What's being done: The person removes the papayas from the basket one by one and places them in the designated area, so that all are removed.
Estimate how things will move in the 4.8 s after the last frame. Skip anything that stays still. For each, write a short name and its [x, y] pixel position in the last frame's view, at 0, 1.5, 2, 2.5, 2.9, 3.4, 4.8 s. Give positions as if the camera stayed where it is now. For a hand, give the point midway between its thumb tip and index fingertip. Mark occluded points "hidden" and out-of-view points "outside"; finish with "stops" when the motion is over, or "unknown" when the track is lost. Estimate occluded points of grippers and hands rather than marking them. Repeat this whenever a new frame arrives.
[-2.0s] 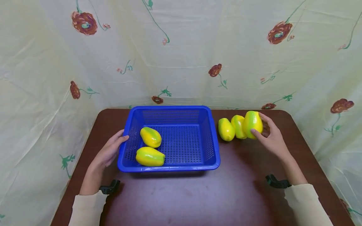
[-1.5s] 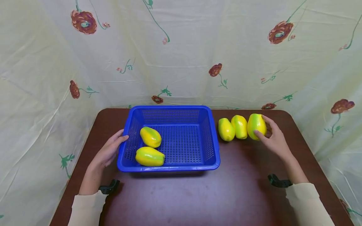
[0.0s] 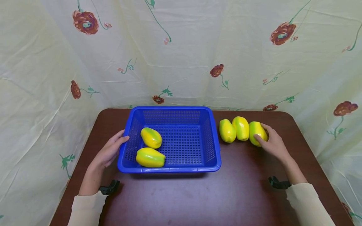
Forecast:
right hand: [259, 130] [260, 125] [252, 125] [240, 129] [225, 131] [212, 133] [178, 129]

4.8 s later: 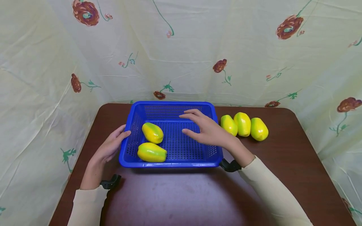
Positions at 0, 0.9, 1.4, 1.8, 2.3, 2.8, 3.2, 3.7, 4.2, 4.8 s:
yellow-green papaya: [153, 133] [153, 133] [153, 133] [153, 133] [152, 133] [150, 133] [150, 132] [154, 131] [158, 133] [169, 137]
right hand: [180, 124] [158, 126] [150, 127] [145, 127] [145, 130] [144, 131] [144, 130] [148, 130] [153, 133] [165, 136]

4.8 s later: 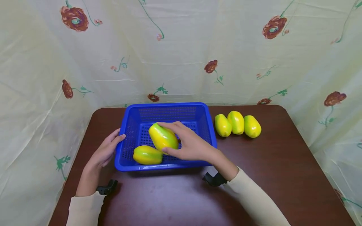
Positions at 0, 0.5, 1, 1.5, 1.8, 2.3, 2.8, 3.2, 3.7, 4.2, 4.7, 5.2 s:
yellow-green papaya: [163, 138] [179, 138] [192, 138] [210, 136] [221, 133] [233, 137] [232, 143] [233, 145] [232, 148] stops
right hand: [159, 138] [176, 136] [191, 137] [211, 135] [221, 133] [233, 134] [232, 140] [233, 143] [231, 145] [230, 145] [230, 146] [235, 143]

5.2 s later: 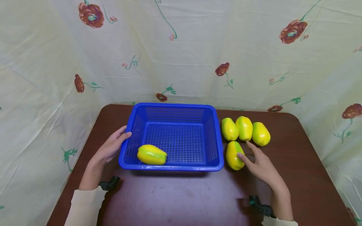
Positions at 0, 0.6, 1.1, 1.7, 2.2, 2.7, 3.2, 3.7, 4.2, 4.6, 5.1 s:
right hand: [242, 149] [250, 145] [245, 141] [208, 135] [192, 131] [179, 131] [166, 133] [155, 140] [146, 147] [144, 152] [143, 153]

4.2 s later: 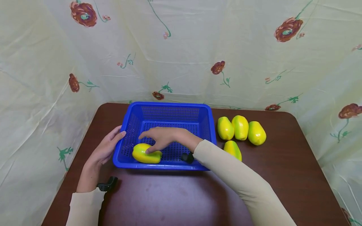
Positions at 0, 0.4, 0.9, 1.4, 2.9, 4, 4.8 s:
yellow-green papaya: [147, 154] [147, 153] [147, 153] [148, 149] [163, 141] [188, 134] [203, 134]
right hand: [140, 147] [137, 152] [137, 152] [138, 149] [156, 140] [186, 130] [202, 131]

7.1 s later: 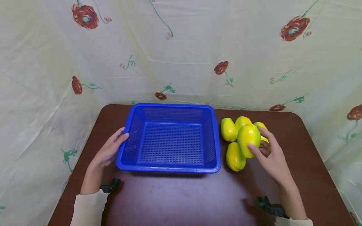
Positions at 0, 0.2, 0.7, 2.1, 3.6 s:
yellow-green papaya: [249, 141] [251, 142] [257, 150] [254, 156] [251, 154]
right hand: [252, 138] [255, 140] [262, 146] [258, 151] [266, 153]

